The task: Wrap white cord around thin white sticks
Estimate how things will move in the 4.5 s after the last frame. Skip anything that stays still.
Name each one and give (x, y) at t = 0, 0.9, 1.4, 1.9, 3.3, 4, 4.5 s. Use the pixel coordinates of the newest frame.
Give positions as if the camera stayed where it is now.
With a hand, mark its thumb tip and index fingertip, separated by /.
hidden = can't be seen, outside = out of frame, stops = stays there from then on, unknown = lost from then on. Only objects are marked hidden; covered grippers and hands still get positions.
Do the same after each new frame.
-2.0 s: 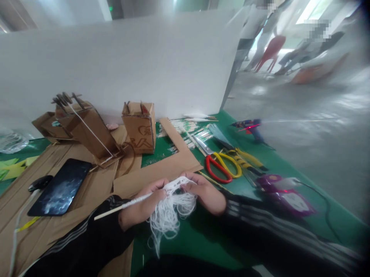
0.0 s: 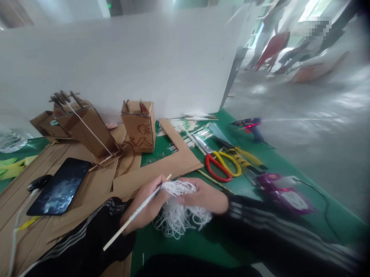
thin stick wrapped in white cord: (140, 208) (124, 199) (131, 199) (132, 208) (129, 208) (129, 208) (131, 212)
tangled bundle of white cord: (179, 209) (175, 208) (176, 208) (175, 207) (169, 205) stops
left hand: (170, 187)/(166, 194) (160, 176)/(160, 189) (162, 176)/(164, 189) (172, 187)/(172, 190) (166, 191)/(172, 179) (169, 185)/(173, 181) (174, 191)/(172, 181)
right hand: (176, 200)/(173, 193) (179, 202)/(179, 203) (179, 201)/(180, 206) (181, 192)/(180, 193) (181, 191)/(183, 195) (177, 197)/(178, 193) (176, 196)/(176, 205)

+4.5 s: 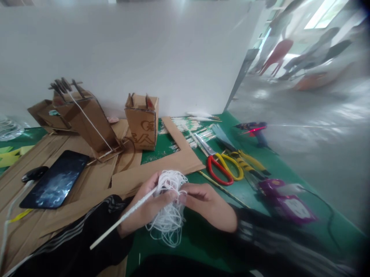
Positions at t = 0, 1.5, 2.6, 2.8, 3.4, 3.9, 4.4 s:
thin stick wrapped in white cord: (131, 212) (129, 213) (138, 214) (129, 209) (139, 216) (128, 200) hidden
left hand: (176, 192)/(174, 181) (160, 183)/(166, 185) (175, 193)/(175, 193) (170, 189)/(166, 193) (175, 194)/(173, 188) (166, 183)/(163, 188) unknown
right hand: (179, 198)/(178, 206) (191, 197)/(177, 192) (174, 181)/(174, 183) (177, 177)/(176, 182) (174, 180)/(175, 181) (180, 179)/(182, 182) (175, 184)/(176, 183)

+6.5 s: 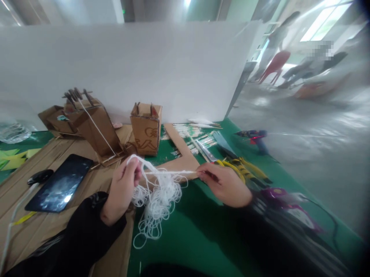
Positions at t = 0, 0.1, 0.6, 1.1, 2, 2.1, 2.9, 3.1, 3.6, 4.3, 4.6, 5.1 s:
thin stick wrapped in white cord: (171, 172) (170, 170) (179, 155) (159, 175) (154, 176) (154, 176) (158, 175) (158, 176) (161, 176) stops
tangled bundle of white cord: (156, 196) (151, 192) (155, 187) stops
left hand: (137, 159)/(138, 172) (128, 155)/(128, 167) (131, 155)/(114, 138) (176, 181)/(165, 198) (177, 180)/(178, 182) (178, 180)/(178, 181) (174, 179)/(176, 179) (175, 179)/(175, 180) (174, 179)/(174, 178) (174, 177)/(172, 177) (171, 178)/(169, 177) (165, 177)/(165, 176)
right hand: (200, 173)/(198, 176) (204, 170)/(201, 172) (220, 165)/(217, 163) (201, 179)/(198, 184) (194, 187)/(192, 192) (192, 187)/(189, 188) (192, 186)/(190, 188) (192, 185)/(190, 184) (194, 185)/(193, 186) (196, 182)/(195, 187) (195, 184)/(195, 184) (194, 184)/(194, 189)

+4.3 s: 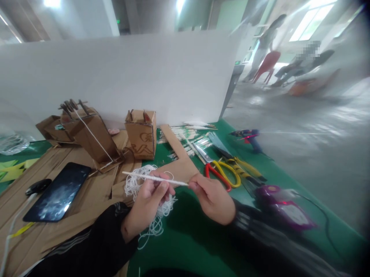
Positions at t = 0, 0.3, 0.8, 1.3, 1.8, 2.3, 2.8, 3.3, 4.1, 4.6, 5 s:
thin stick wrapped in white cord: (158, 179) (158, 180) (157, 179) (158, 179) (159, 178) (162, 178) (163, 178) (165, 177) (166, 177) stops
left hand: (168, 180)/(167, 180) (166, 181)/(165, 181) (160, 180)/(160, 179) (159, 180)/(159, 178) (158, 178)/(158, 177) (158, 177)/(157, 176) (157, 177)/(156, 176) (155, 176)/(156, 175) (154, 176)/(155, 174) stops
right hand: (191, 184)/(190, 189) (189, 185)/(190, 186) (188, 186)/(189, 191) (189, 184)/(189, 184) (193, 181)/(193, 188) (191, 184)/(192, 182) (195, 182)/(195, 187) (194, 182)/(195, 181) (197, 179)/(197, 184) (196, 180)/(197, 177) (199, 177)/(199, 180)

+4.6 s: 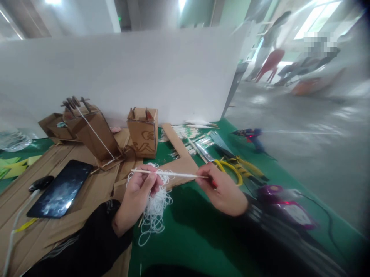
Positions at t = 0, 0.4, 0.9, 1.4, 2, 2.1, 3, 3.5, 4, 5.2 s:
left hand: (155, 173)/(155, 172) (155, 172)/(154, 171) (154, 172)/(154, 171) (154, 172)/(153, 171) (153, 172)/(152, 171) (152, 172)/(152, 171) (151, 171)/(151, 170) (150, 171)/(150, 170) stops
right hand: (198, 178)/(199, 175) (201, 175)/(201, 178) (203, 174)/(202, 175) (205, 172)/(206, 177) (206, 174)/(205, 176) (206, 173)/(206, 178) (208, 172)/(207, 178) (206, 172)/(205, 173) (207, 171)/(207, 174) (207, 172)/(205, 177)

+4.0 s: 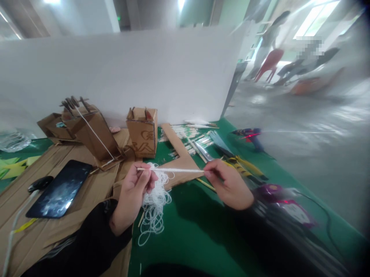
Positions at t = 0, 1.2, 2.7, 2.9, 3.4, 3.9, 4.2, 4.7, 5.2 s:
thin stick wrapped in white cord: (175, 170) (174, 170) (172, 171) (171, 172) (170, 171) (170, 171) (169, 171) stops
right hand: (206, 170)/(206, 173) (206, 171)/(204, 177) (203, 175)/(202, 174) (203, 177)/(201, 178) (202, 175)/(201, 175) (203, 174)/(201, 174) (200, 176)/(200, 173) (201, 176)/(201, 179) (201, 176)/(199, 181)

